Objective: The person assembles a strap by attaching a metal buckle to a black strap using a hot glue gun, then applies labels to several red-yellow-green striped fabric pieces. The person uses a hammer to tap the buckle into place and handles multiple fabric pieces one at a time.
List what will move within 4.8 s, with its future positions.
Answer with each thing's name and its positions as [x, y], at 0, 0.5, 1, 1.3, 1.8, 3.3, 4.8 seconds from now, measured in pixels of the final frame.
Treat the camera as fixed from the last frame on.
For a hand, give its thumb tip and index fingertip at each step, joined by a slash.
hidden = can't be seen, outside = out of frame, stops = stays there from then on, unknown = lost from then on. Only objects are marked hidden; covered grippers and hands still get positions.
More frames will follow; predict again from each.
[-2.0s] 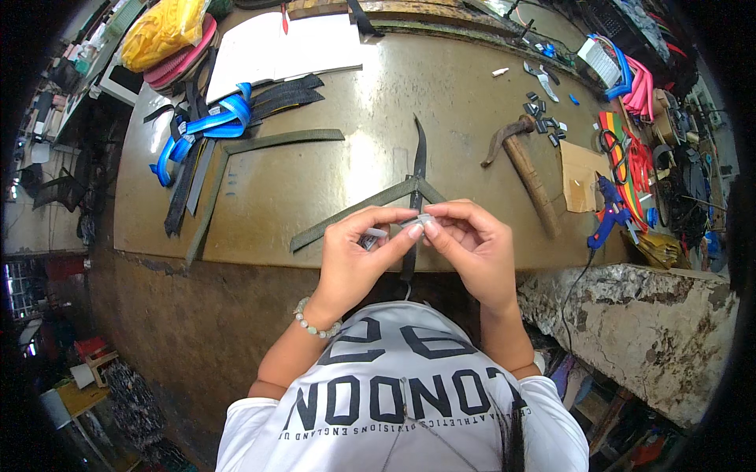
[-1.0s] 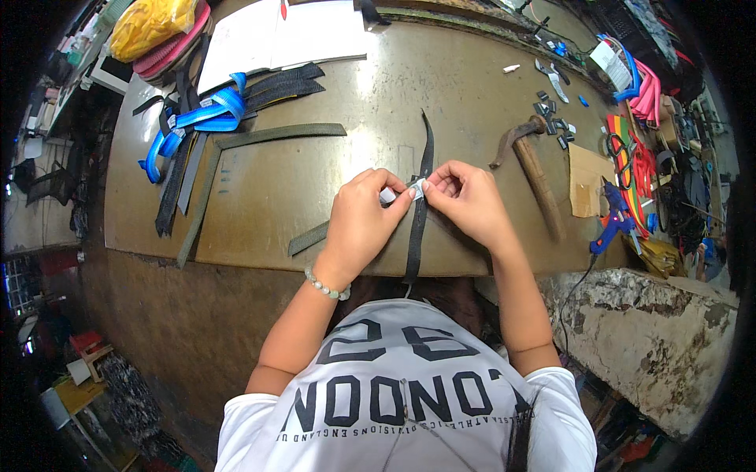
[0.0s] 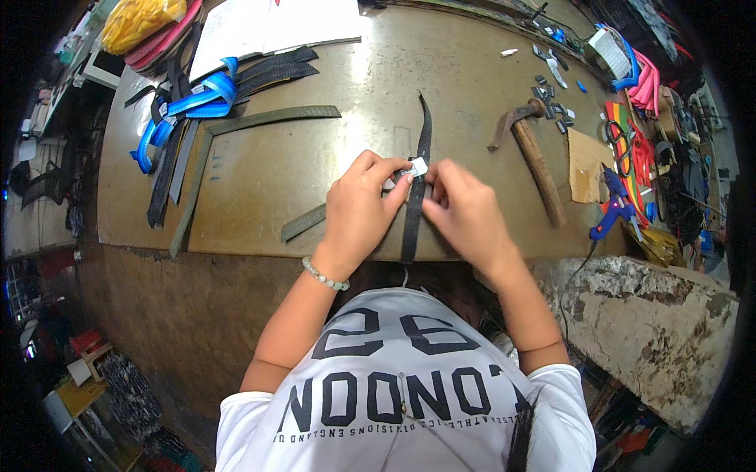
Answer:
wooden-handled claw hammer: [534, 155] [534, 155] [534, 155] [534, 132] [465, 173] [541, 165] hidden
olive green V-shaped strap: [416, 173] [420, 172] [425, 169] [424, 168] [419, 166] [160, 90] [156, 94]
thin black strap: [417, 189] [433, 163] [429, 154] [429, 97] [428, 90] [143, 91] [135, 105]
small white printed label: [389, 184] hidden hidden hidden hidden [139, 120] hidden
left hand: [407, 179]/[406, 169] [409, 182]/[408, 171] [421, 176]/[419, 161] [423, 178]/[426, 157] [380, 166]/[394, 141] [142, 98]/[134, 95] [381, 241]/[367, 235]
right hand: [428, 195]/[433, 181] [432, 158]/[430, 149] [434, 135]/[430, 129] [524, 128]/[542, 118] [464, 198]/[479, 194] [537, 181]/[554, 175] [396, 37]/[402, 43]

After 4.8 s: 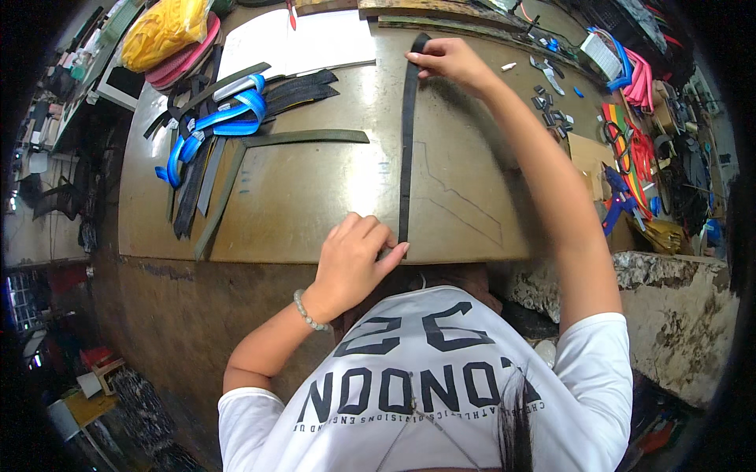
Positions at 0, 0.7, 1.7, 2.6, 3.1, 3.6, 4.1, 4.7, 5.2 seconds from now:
blue hot glue gun: [619, 198] [619, 198] [619, 198] [619, 198] [613, 161] [458, 159] [448, 152] [598, 196] [610, 195]
thin black strap: [408, 142] [438, 199] [394, 142] [397, 147] [399, 151] [400, 151] [400, 150] [410, 140] [405, 127]
small white printed label: hidden [346, 184] [350, 221] [348, 199] [347, 187] [348, 191] [348, 191] hidden hidden
left hand: [403, 248]/[390, 243] [322, 135]/[378, 162] [386, 247]/[380, 228] [386, 236]/[392, 191] [387, 240]/[393, 195] [387, 243]/[394, 198] [388, 242]/[394, 197] [397, 245]/[398, 197] [391, 242]/[391, 196]
right hand: [406, 59]/[411, 64] [386, 159]/[385, 176] [373, 60]/[389, 43] [615, 220]/[617, 234] [596, 168]/[604, 164] [454, 176]/[466, 154] [452, 162]/[455, 136] [590, 181]/[586, 192] [263, 147]/[265, 131]

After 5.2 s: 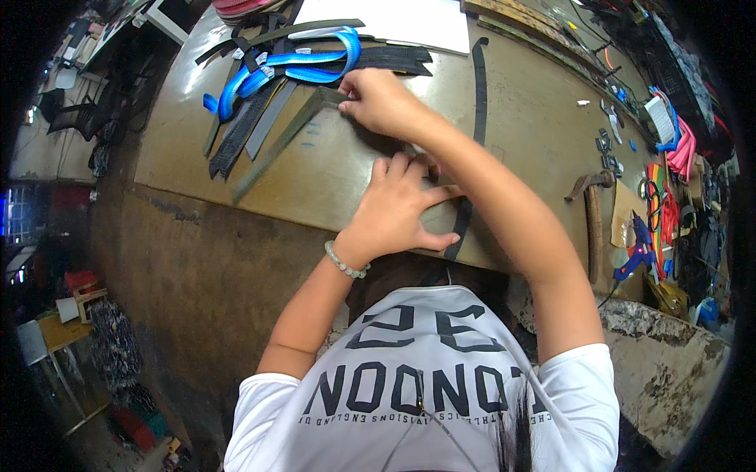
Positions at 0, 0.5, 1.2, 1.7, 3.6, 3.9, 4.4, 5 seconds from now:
blue hot glue gun: [639, 248] [639, 248] [639, 248] [639, 248] [639, 248] [639, 248] [639, 248] [610, 201]
olive green V-shaped strap: [325, 96] [481, 140] [475, 158] [476, 158] [488, 188] [492, 185] stops
thin black strap: [480, 127] [472, 152] [473, 149] [476, 148] [488, 173] [496, 170] stops
left hand: [445, 236]/[457, 191] [446, 238]/[463, 192] [446, 239]/[465, 191] [478, 207]/[488, 188] [456, 226]/[472, 196] [456, 227]/[475, 196] [454, 222]/[472, 194] [467, 222]/[474, 191]
right hand: [337, 104]/[341, 88] [485, 140]/[483, 136] [481, 164]/[483, 158] [480, 171]/[478, 159] [497, 246]/[499, 210] [498, 243]/[500, 211] [553, 247]/[560, 233] [613, 213]/[619, 206]

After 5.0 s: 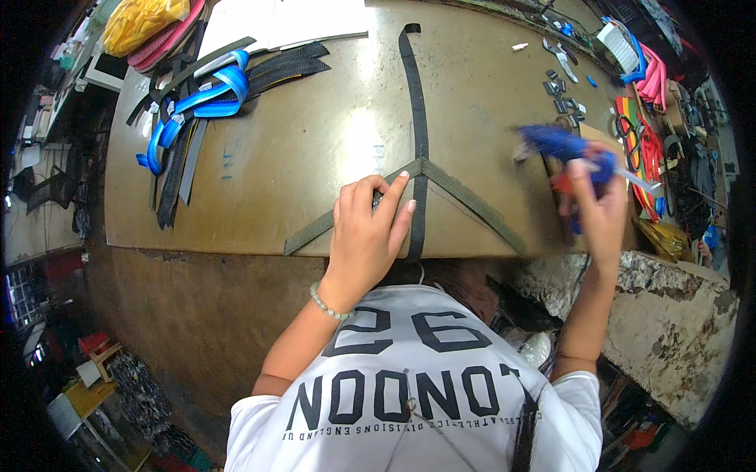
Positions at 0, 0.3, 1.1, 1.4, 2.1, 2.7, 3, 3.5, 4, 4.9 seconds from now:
blue hot glue gun: [572, 151] [492, 156] [514, 196] [632, 202] stops
olive green V-shaped strap: [422, 166] [422, 166] [422, 166] [422, 166] [422, 166] [422, 166] [422, 166] [422, 168] [425, 181] [426, 187]
thin black strap: [422, 149] [422, 149] [422, 149] [422, 149] [422, 149] [422, 149] [422, 149] [422, 149] [429, 165] [430, 170]
small white printed label: [377, 198] [378, 199] hidden hidden [368, 221] [371, 214] [370, 182] [378, 187] [386, 202] [387, 204]
small black folded tag: hidden hidden hidden hidden [547, 74] [416, 195] [402, 169] [410, 168] [417, 184] [417, 188]
left hand: [404, 212]/[402, 177] [413, 214]/[405, 177] [396, 206]/[402, 177] [395, 200]/[402, 177] [379, 197]/[387, 182] [409, 195]/[404, 190] [398, 170]/[394, 154] [406, 174]/[403, 164] [413, 185]/[409, 177] [410, 198]/[414, 181]
right hand: [577, 165]/[584, 154] [492, 168]/[505, 144] [534, 199]/[542, 180] [628, 202]/[629, 217] [540, 80]/[549, 82] [436, 216]/[435, 195] [445, 185]/[443, 171] [450, 198]/[436, 176] [430, 269]/[411, 246] [445, 186]/[433, 172]

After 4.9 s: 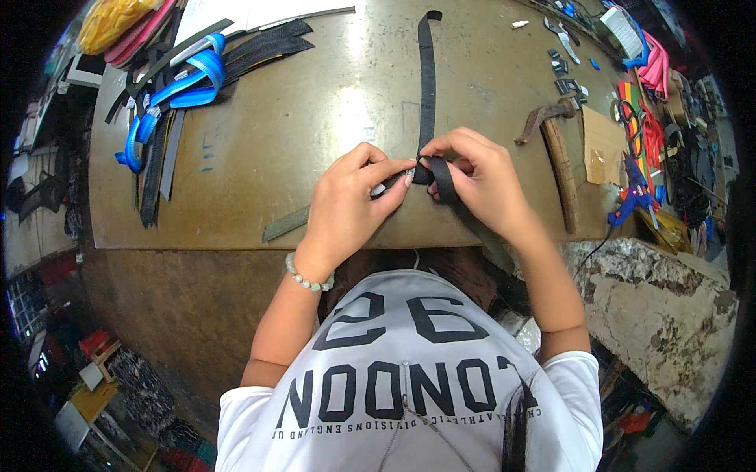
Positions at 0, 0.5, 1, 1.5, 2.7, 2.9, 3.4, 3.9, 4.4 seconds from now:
wooden-handled claw hammer: [558, 155] [558, 155] [558, 155] [558, 155] [465, 175] [499, 173] [465, 176] [585, 147] [585, 147]
olive green V-shaped strap: [421, 172] [420, 171] [427, 169] [423, 173] [407, 152] [407, 151] [404, 152] [440, 169] [437, 170]
thin black strap: [425, 153] [427, 153] [429, 143] [432, 138] [435, 98] [435, 98] [435, 98] [451, 121] [473, 126]
small black folded tag: [411, 172] [410, 174] hidden hidden hidden [399, 148] [399, 148] [429, 159] hidden
left hand: [403, 183]/[407, 165] [403, 183]/[406, 164] [414, 180]/[418, 161] [404, 178]/[417, 155] [429, 193]/[365, 140] [430, 192]/[364, 139] [421, 185]/[371, 136] [403, 182]/[398, 176] [411, 175]/[405, 155]
right hand: [440, 170]/[428, 154] [438, 160]/[427, 149] [437, 140]/[429, 135] [437, 218]/[425, 193] [480, 190]/[495, 159] [475, 207]/[496, 165] [475, 198]/[477, 155] [534, 151]/[533, 140] [433, 165]/[423, 164]

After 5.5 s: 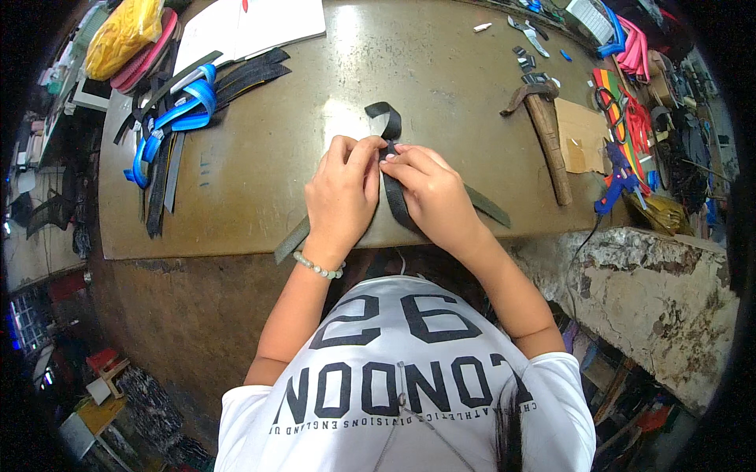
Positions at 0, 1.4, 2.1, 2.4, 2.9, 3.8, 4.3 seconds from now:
blue hot glue gun: [621, 177] [621, 177] [622, 170] [480, 142] [444, 142] [620, 173] [620, 173]
thin black strap: [391, 159] [389, 174] stops
small white printed label: hidden hidden hidden hidden hidden [365, 215] [424, 205]
left hand: [373, 163]/[379, 146] [373, 160]/[383, 144] [364, 176]/[369, 158] [363, 182]/[369, 166] [363, 184]/[368, 167] [315, 277]/[310, 173] [400, 215]/[400, 191]
right hand: [401, 184]/[386, 165] [411, 208]/[396, 208] [615, 160]/[622, 171] [491, 151]/[504, 127] [443, 158]/[463, 127] [567, 185]/[565, 185] [432, 206]/[427, 194]

